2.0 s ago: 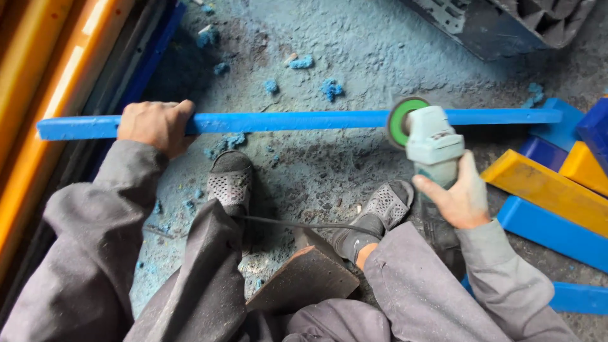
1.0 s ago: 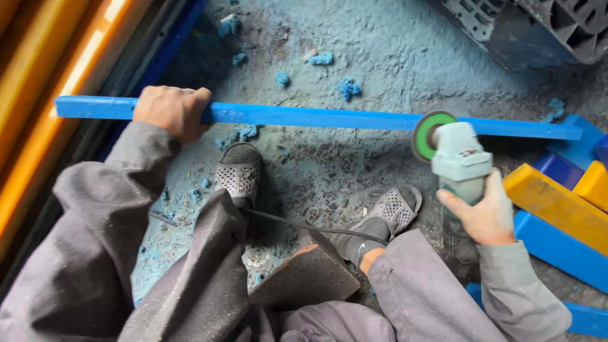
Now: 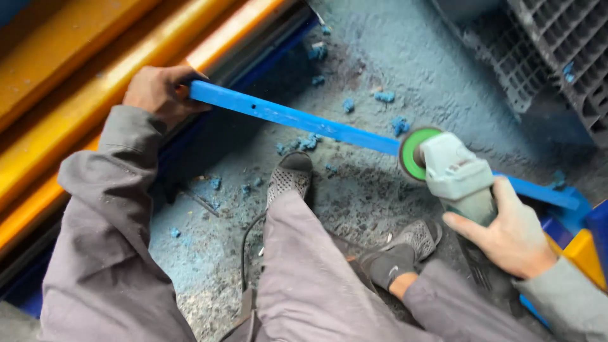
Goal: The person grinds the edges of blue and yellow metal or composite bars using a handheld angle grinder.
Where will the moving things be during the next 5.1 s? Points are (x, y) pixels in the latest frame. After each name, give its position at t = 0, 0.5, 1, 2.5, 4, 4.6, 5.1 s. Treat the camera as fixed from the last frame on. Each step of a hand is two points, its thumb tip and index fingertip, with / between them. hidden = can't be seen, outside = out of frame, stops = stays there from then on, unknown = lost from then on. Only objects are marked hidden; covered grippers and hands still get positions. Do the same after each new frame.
long light-blue bar: (380, 143) (347, 138) (375, 164) (330, 134) (381, 142) (410, 147) (350, 125)
angle grinder with green disc: (464, 190) (406, 182) (274, 150) (393, 185) (335, 160) (512, 254) (408, 182)
left hand: (210, 105)/(206, 83) (224, 116)/(213, 90) (219, 115)/(209, 86) (223, 117)/(212, 88) (225, 118)/(214, 94) (244, 108)/(241, 86) (237, 106)/(232, 81)
right hand: (445, 219)/(475, 185) (390, 203)/(414, 174) (260, 177)/(283, 133) (373, 202)/(395, 172) (319, 184)/(348, 145) (498, 249)/(515, 241) (392, 192)/(414, 168)

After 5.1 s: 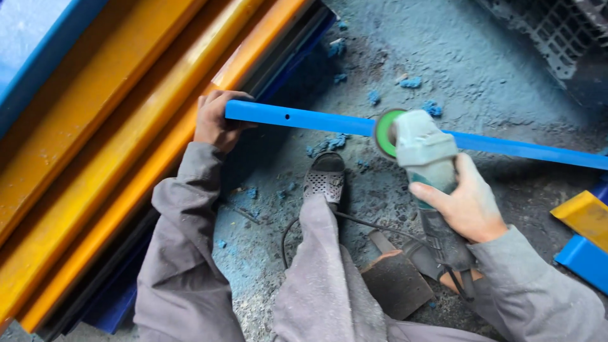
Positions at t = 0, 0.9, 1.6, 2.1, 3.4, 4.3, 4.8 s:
long light-blue bar: (366, 127) (442, 165) (501, 187) (441, 163) (294, 90) (429, 133) (463, 187)
angle grinder with green disc: (432, 176) (537, 227) outside outside outside (570, 277) (536, 261)
left hand: (258, 124)/(251, 103) (270, 133)/(268, 109) (370, 158)/(387, 140) (477, 198)/(484, 179) (271, 69)/(274, 66) (439, 177)/(435, 154) (459, 201)/(464, 183)
right hand: (416, 188)/(438, 161) (520, 226)/(542, 224) outside outside outside (570, 279)/(559, 261) (546, 275)/(522, 241)

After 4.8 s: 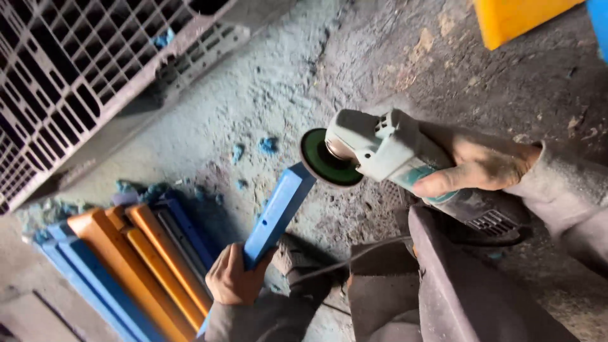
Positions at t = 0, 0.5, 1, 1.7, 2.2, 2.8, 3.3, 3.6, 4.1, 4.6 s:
long light-blue bar: (266, 228) (265, 237) (269, 241) (273, 232) (245, 245) (252, 234) (264, 228) (265, 227) (264, 225) (270, 217)
angle grinder with green disc: (413, 166) (413, 163) (403, 173) (419, 162) (453, 175) (290, 239) (447, 95) (331, 195) (421, 115) (314, 225)
left hand: (274, 248)/(246, 253) (273, 258)/(245, 259) (277, 260)/(251, 259) (282, 250)/(254, 253) (309, 179)/(293, 159) (257, 241)/(240, 238) (261, 244)/(245, 241) (263, 243)/(247, 240) stops
right hand: (424, 194)/(387, 148) (412, 175)/(384, 152) (418, 190)/(385, 169) (427, 191)/(397, 148) (448, 207)/(432, 173) (302, 258)/(298, 212) (417, 131)/(466, 81) (336, 217)/(353, 172) (404, 154)/(439, 103) (326, 244)/(316, 192)

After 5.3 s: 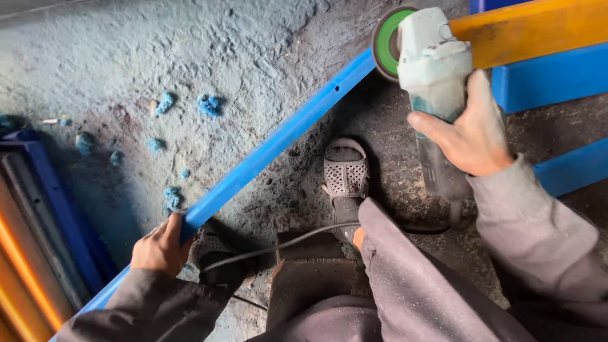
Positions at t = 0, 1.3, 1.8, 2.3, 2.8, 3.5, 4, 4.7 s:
long light-blue bar: (223, 190) (187, 139) (138, 193) (138, 198) (139, 183) (146, 171) (142, 177) (123, 198)
angle grinder with green disc: (437, 100) (352, 74) (198, 195) (77, 294) (207, 176) (249, 138) (112, 255) (152, 233)
left hand: (194, 235)/(182, 217) (57, 264)/(32, 275) (65, 277)/(47, 285) (76, 281)/(49, 278) (70, 270)/(49, 279) (70, 267)/(48, 278) (69, 273)/(47, 280) (69, 275)/(44, 280)
right hand: (414, 121)/(449, 81) (332, 94)/(369, 57) (198, 226)/(204, 172) (92, 317)/(73, 272) (207, 208)/(210, 150) (244, 168)/(263, 119) (125, 280)/(106, 235) (162, 260)/(144, 209)

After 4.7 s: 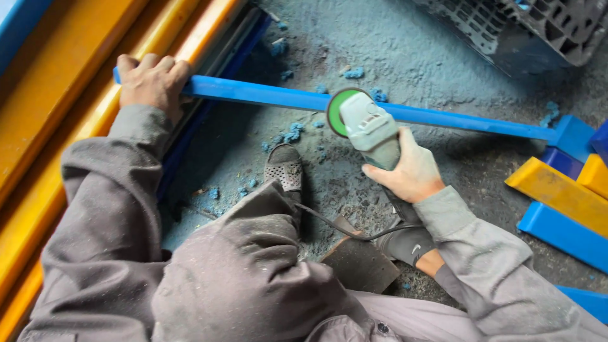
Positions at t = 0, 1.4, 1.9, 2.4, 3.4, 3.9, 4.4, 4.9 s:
long light-blue bar: (321, 103) (328, 101) (331, 96) (334, 90) (256, 119) (196, 117) (159, 126) (221, 125)
angle grinder with green disc: (380, 147) (415, 154) (536, 184) (528, 168) (334, 157) (272, 152) (121, 138) (317, 161)
left hand: (190, 98)/(181, 81) (177, 83)/(163, 74) unknown
right hand: (365, 168)/(391, 131) (403, 169)/(431, 141) (521, 180)/(544, 177) (508, 173)/(533, 164) (318, 185)/(336, 138) (261, 178)/(272, 128) (128, 174)/(125, 112) (302, 183)/(314, 133)

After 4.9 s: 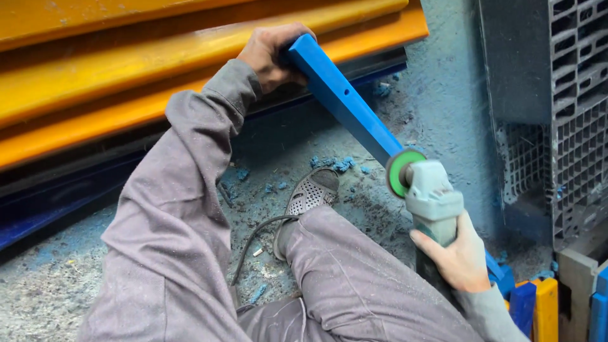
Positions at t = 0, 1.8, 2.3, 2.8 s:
long light-blue bar: (382, 147) (383, 219) (426, 274) (440, 300)
angle grinder with green disc: (435, 223) hidden hidden outside
left hand: (303, 82)/(313, 46) (268, 141)/(286, 125) (348, 240)/(359, 225) (402, 296)/(417, 273)

